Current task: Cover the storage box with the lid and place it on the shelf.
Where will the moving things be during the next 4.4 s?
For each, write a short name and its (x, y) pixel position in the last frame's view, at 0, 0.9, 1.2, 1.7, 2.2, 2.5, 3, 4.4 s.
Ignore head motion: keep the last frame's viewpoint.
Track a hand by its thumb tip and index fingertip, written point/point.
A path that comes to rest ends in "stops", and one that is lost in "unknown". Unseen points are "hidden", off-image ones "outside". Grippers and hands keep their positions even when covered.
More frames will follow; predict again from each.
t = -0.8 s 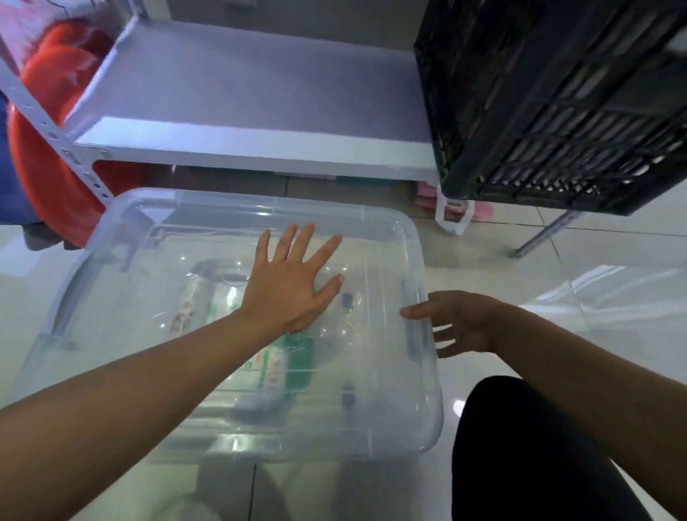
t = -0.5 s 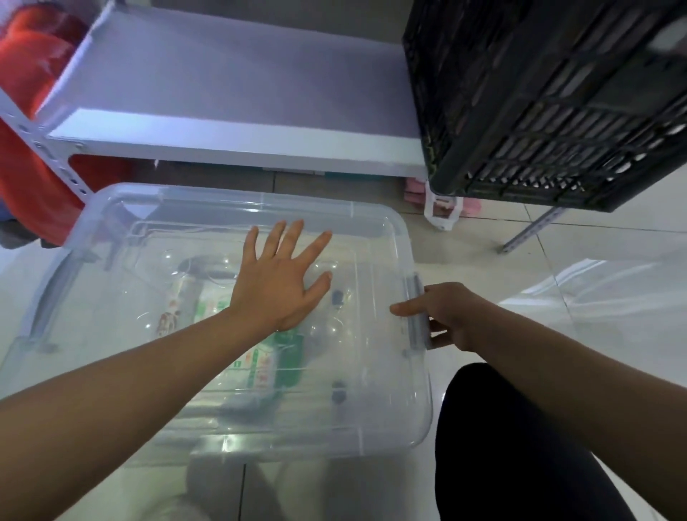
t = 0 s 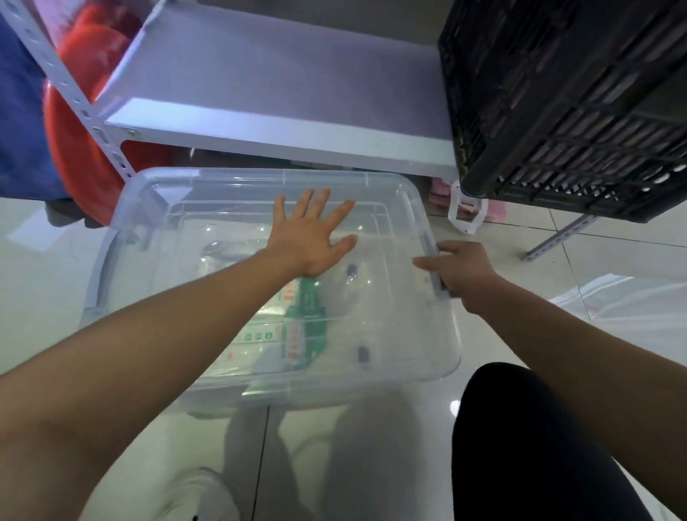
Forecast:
clear plastic storage box with lid: (277, 281) (287, 285) (293, 245) (359, 43) (367, 15) (357, 11) outside outside
left hand: (354, 233)/(350, 196) (120, 370)/(105, 337) outside (59, 196)/outside (77, 189)/outside (219, 190)/(208, 93) outside outside
right hand: (410, 260)/(426, 250) (428, 349)/(435, 322) (504, 341)/(523, 315) (532, 225)/(607, 144) (479, 227)/(497, 157) (410, 213)/(439, 126) (393, 40)/outside (388, 35)/outside

